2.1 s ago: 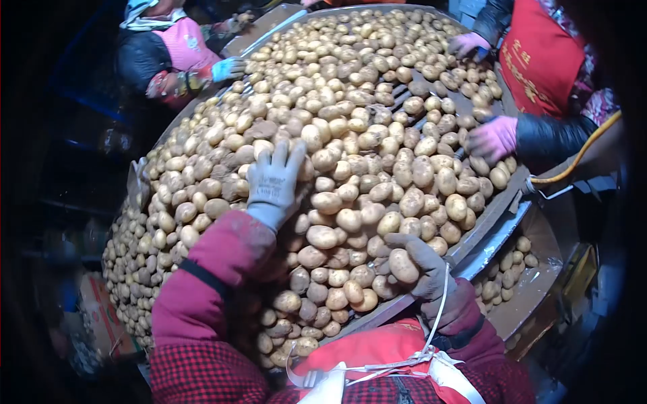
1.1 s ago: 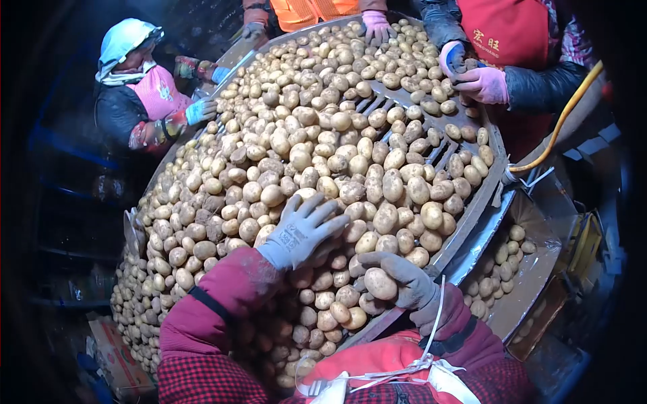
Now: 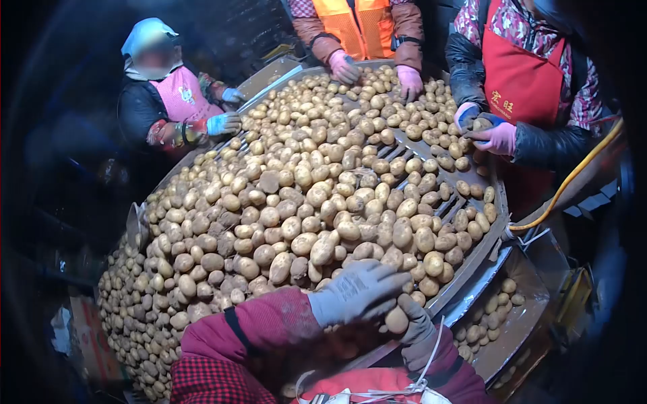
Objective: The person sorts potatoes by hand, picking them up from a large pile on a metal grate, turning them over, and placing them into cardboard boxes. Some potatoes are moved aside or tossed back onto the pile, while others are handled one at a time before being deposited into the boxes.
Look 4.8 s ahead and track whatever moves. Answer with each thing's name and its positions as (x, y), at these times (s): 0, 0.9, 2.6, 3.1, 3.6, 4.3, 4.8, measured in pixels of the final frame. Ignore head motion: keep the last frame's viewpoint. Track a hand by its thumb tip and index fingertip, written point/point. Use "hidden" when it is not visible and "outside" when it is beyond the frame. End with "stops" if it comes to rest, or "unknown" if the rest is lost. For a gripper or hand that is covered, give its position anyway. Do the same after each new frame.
oval tan potato: (397, 320) (398, 320) (469, 347) hidden hidden hidden hidden
oval tan potato: hidden (386, 295) (455, 331) hidden hidden hidden hidden
left hand: (388, 305)/(407, 275) (320, 176)/(315, 152) (431, 325)/(452, 297) (375, 225)/(381, 205) (273, 259)/(269, 232) (207, 299)/(195, 273) (207, 295)/(195, 270)
right hand: (404, 296)/(377, 289) (400, 294)/(376, 282) (487, 320)/(469, 308) (500, 337)/(508, 325) (362, 315)/(359, 291) (389, 211)/(393, 191) (311, 297)/(307, 279)

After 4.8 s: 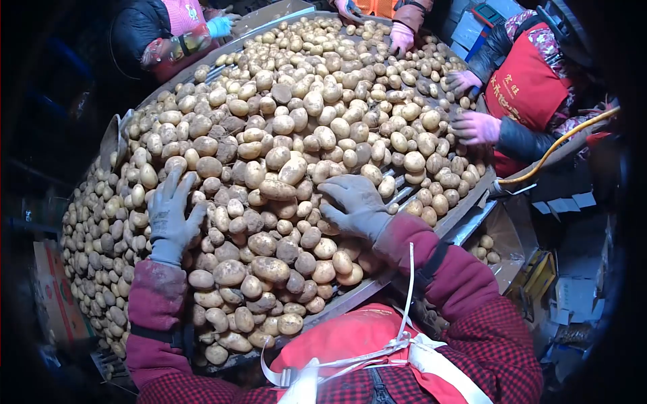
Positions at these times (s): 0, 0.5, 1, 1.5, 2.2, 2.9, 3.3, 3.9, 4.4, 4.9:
round blemished potato: hidden (342, 196) (399, 203) (491, 297) (548, 311) hidden hidden hidden hidden hidden
left hand: (199, 207)/(190, 174) (200, 203)/(192, 170) (198, 201)/(193, 171) (291, 173)/(304, 146) (348, 233)/(364, 210) (354, 258)/(381, 236) (373, 201)/(396, 186) (352, 105)/(357, 77) (353, 121)/(345, 109) (416, 195)/(420, 161)
right hand: (324, 208)/(321, 188) (342, 217)/(343, 178) (385, 220)/(396, 183) (492, 300)/(485, 284) (542, 305)/(536, 300) (387, 254)/(395, 224) (391, 203)/(397, 174) (426, 205)/(434, 184) (425, 207)/(430, 191) (444, 201)/(423, 189)

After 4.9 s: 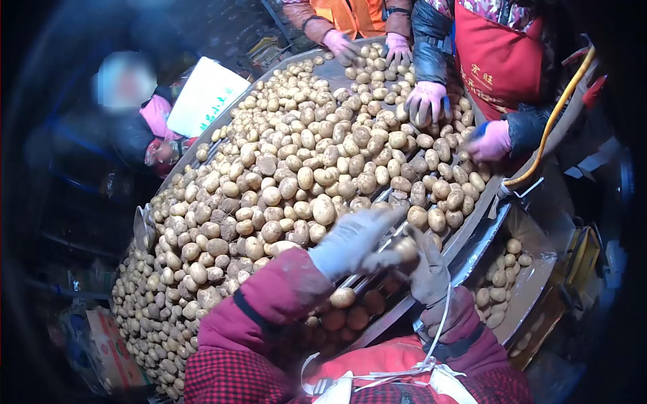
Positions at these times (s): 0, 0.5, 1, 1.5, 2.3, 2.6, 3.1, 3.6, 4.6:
round yellow potato: (405, 248) (413, 266) (411, 264) (416, 279) (423, 273) (423, 274) (422, 274) (425, 271) (468, 403)
oval tan potato: hidden hidden hidden hidden (410, 255) (412, 254) (408, 257) (411, 252) (469, 395)
left hand: (391, 243)/(391, 205) (280, 166)/(274, 161) (310, 196)/(297, 191) (410, 249)/(418, 215) (357, 211)/(361, 205) (366, 269)/(376, 256) (407, 166)/(415, 157) (416, 215)/(416, 193) (426, 344)/(449, 325)
right hand: (430, 238)/(410, 227) (424, 244)/(405, 243) (419, 239)/(403, 240) (423, 258)/(403, 234) (434, 245)/(405, 238) (430, 251)/(409, 236) (433, 247)/(404, 239) (444, 245)/(409, 232) (484, 389)/(481, 385)

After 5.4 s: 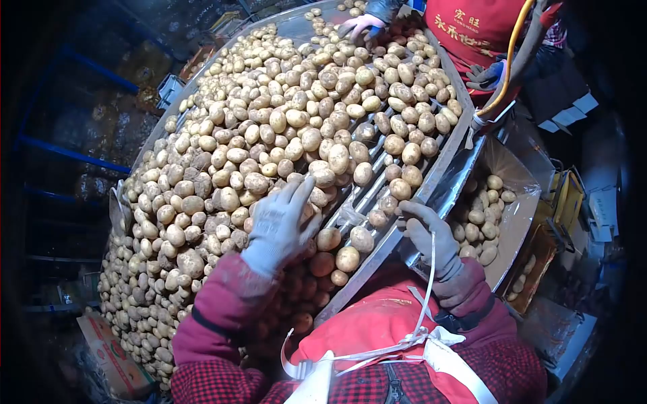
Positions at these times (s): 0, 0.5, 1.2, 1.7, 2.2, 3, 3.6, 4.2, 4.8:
round yellow potato: hidden hidden hidden (411, 156) (407, 154) (407, 176) (407, 196) (409, 198) (432, 220)
left hand: (320, 216)/(314, 178) (343, 174)/(354, 143) (414, 176)/(424, 148) (407, 189)/(416, 170) (414, 167)/(410, 147) (408, 198)/(410, 174) (297, 130)/(299, 115) (289, 136)/(294, 121) (449, 200)/(453, 170)
right hand: (407, 223)/(403, 206) (443, 219)/(436, 204) (524, 253)/(522, 242) (503, 240)/(500, 229) (503, 236)/(499, 225) (471, 196)/(458, 180) (399, 197)/(393, 173) (398, 200)/(397, 171) (458, 189)/(428, 176)

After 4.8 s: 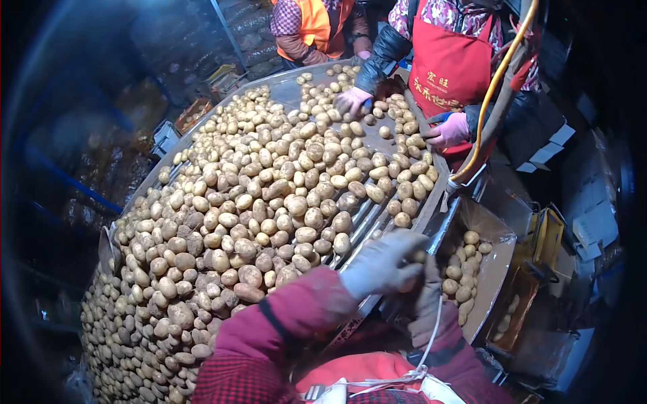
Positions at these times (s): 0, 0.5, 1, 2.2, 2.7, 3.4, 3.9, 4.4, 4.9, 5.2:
pale yellow potato: hidden hidden (375, 255) (424, 291) hidden hidden hidden hidden hidden hidden
round brown potato: hidden hidden hidden (429, 258) (510, 314) hidden hidden hidden hidden hidden
left hand: (420, 265)/(424, 238) (308, 211)/(301, 194) (354, 214)/(351, 188) (424, 256)/(432, 232) (410, 287)/(416, 268) (330, 284)/(336, 268) (292, 247)/(294, 233) (292, 224)/(297, 206) (312, 201)/(322, 191) (314, 195)/(317, 190)
right hand: (430, 253)/(403, 244) (477, 265)/(481, 251) (367, 255)/(365, 232) (439, 266)/(424, 260) (518, 306)/(519, 302) (470, 250)/(471, 245) (430, 295)/(431, 285) (389, 273)/(385, 261) (375, 257)/(368, 245) (384, 236)/(380, 223)

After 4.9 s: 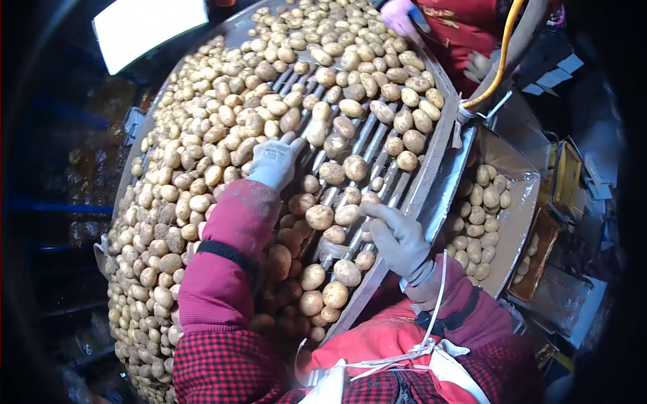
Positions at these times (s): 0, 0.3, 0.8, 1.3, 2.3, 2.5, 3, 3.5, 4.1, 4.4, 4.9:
left hand: (290, 155)/(301, 140) (292, 147)/(294, 139) (271, 182)/(280, 169) (262, 183)/(266, 173) (322, 225)/(313, 215) (333, 216)/(329, 192) (261, 183)/(259, 172) (265, 188)/(274, 174) (268, 207)/(269, 194) (269, 189)/(270, 181) (271, 184)/(273, 177)
right hand: (377, 223)/(367, 207) (386, 192)/(378, 175) (377, 193)/(371, 184) (317, 250)/(314, 243) (355, 224)/(339, 202) (363, 218)/(348, 197) (380, 198)/(347, 200) (380, 200)/(347, 198) (374, 206)/(354, 192) (377, 202)/(358, 187) (385, 188)/(357, 183)

